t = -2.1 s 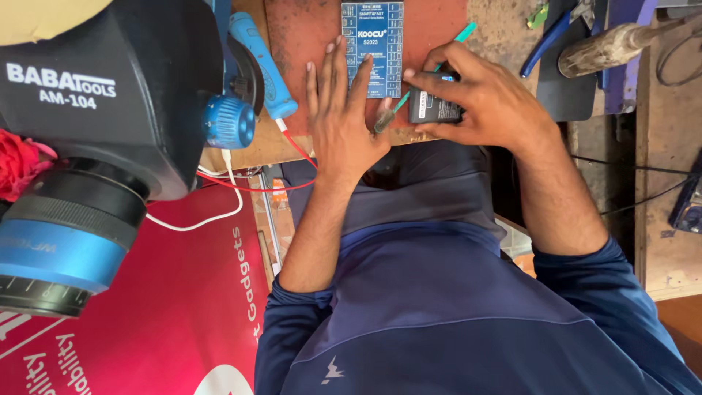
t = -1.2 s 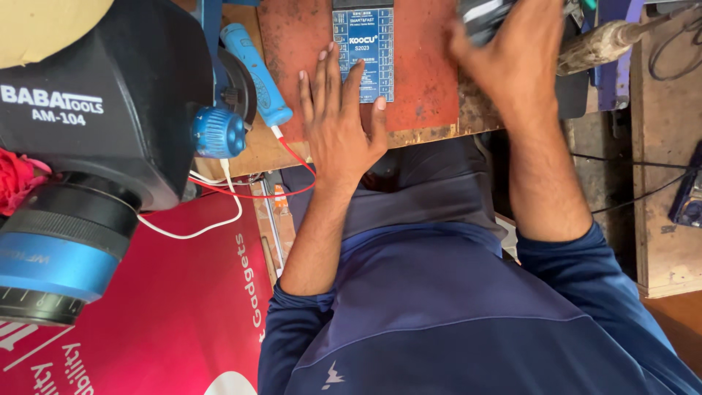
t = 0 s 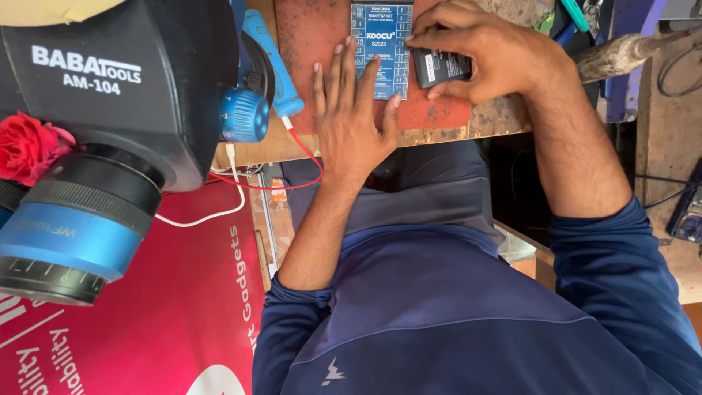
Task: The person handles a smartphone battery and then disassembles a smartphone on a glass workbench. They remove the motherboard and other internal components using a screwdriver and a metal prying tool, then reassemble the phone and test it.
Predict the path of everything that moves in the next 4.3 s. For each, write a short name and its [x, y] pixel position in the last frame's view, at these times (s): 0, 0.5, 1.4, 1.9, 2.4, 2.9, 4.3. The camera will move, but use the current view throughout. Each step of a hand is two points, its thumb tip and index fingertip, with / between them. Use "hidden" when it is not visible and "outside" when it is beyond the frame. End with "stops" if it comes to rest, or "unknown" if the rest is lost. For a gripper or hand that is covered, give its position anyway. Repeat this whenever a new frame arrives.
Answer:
black phone battery: [443, 66] [442, 62] [434, 65] [436, 65] [436, 67] [435, 74] [496, 113]
right hand: [435, 101]/[413, 44] [439, 91]/[412, 45] [431, 91]/[405, 48] [433, 93]/[408, 48] [432, 93]/[409, 50] [424, 100]/[411, 50] [568, 76]/[482, 68]

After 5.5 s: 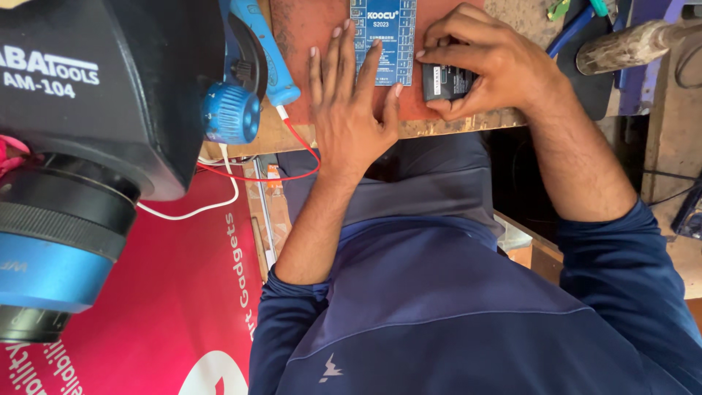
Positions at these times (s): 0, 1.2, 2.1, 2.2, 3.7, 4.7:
black phone battery: [448, 81] [438, 90] [436, 93] [436, 92] [427, 82] [427, 82]
right hand: [432, 103]/[426, 60] [426, 114]/[414, 73] [421, 114]/[408, 69] [426, 116]/[415, 65] [468, 61]/[455, 11] [466, 58]/[452, 10]

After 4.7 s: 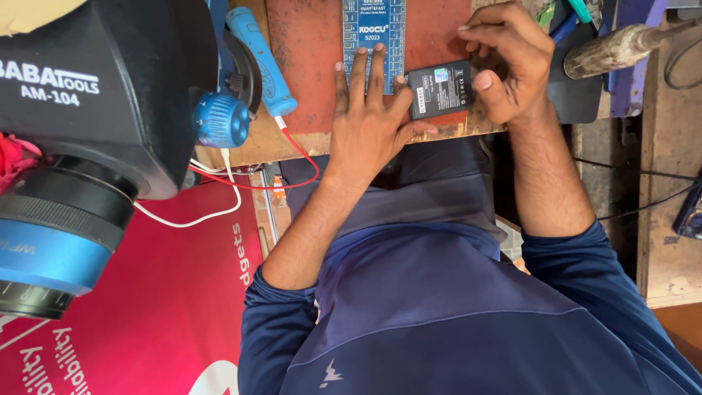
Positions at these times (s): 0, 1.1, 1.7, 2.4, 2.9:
left hand: [437, 129]/[398, 82] [423, 132]/[389, 82] [214, 202]/[218, 207] [259, 122]/[258, 135] [264, 117]/[260, 129]
right hand: [477, 76]/[467, 29] [474, 67]/[466, 30] [452, 73]/[449, 49] [453, 74]/[451, 55] [457, 77]/[453, 62]

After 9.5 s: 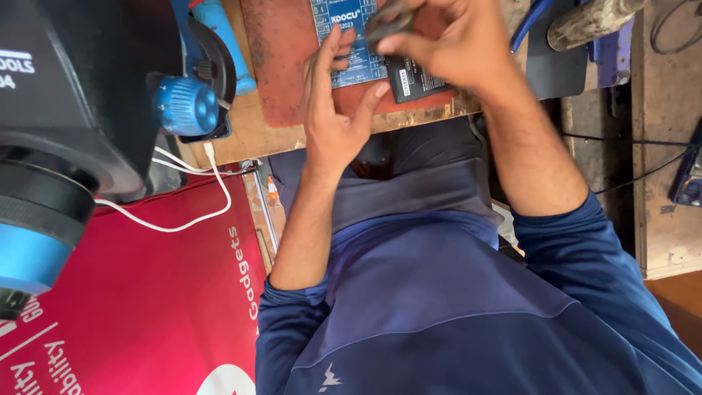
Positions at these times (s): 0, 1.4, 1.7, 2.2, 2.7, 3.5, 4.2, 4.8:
black phone battery: [417, 77] [417, 77] [447, 72] [450, 86] [455, 89] [456, 86] [463, 56] [463, 59]
dark oval metal weight: [389, 24] [373, 69] [371, 64] [385, 61] [391, 55] [401, 49] [401, 41] [403, 43]
left hand: [387, 83]/[333, 32] [374, 79]/[367, 57] [371, 75]/[359, 53] [385, 72]/[372, 49] [392, 65]/[377, 43] [403, 61]/[388, 37] [397, 53]/[385, 26] [394, 54]/[390, 29]
right hand: [383, 35]/[390, 12] [477, 38]/[457, 36] [437, 60]/[432, 51] [433, 133]/[416, 74] [442, 123]/[425, 75] [449, 110]/[433, 63] [508, 41]/[499, 6] [472, 61]/[471, 22]

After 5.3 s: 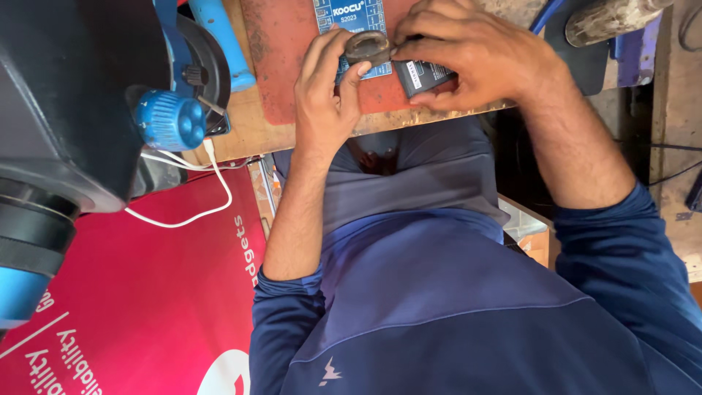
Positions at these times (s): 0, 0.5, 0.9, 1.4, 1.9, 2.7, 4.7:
black phone battery: [426, 72] [418, 75] [415, 78] [415, 78] [418, 74] [426, 51] [418, 51]
dark oval metal weight: [367, 47] [357, 44] [360, 50] [362, 52] [368, 52] [363, 51] [354, 60]
left hand: [364, 59]/[349, 33] [357, 57]/[338, 30] [358, 63]/[340, 37] [357, 64]/[344, 38] [359, 61]/[357, 37] [359, 65]/[352, 34] [325, 131]/[297, 76]
right hand: [416, 110]/[396, 58] [419, 99]/[392, 60] [419, 102]/[396, 61] [417, 102]/[394, 61] [418, 98]/[398, 61] [433, 76]/[420, 24] unknown

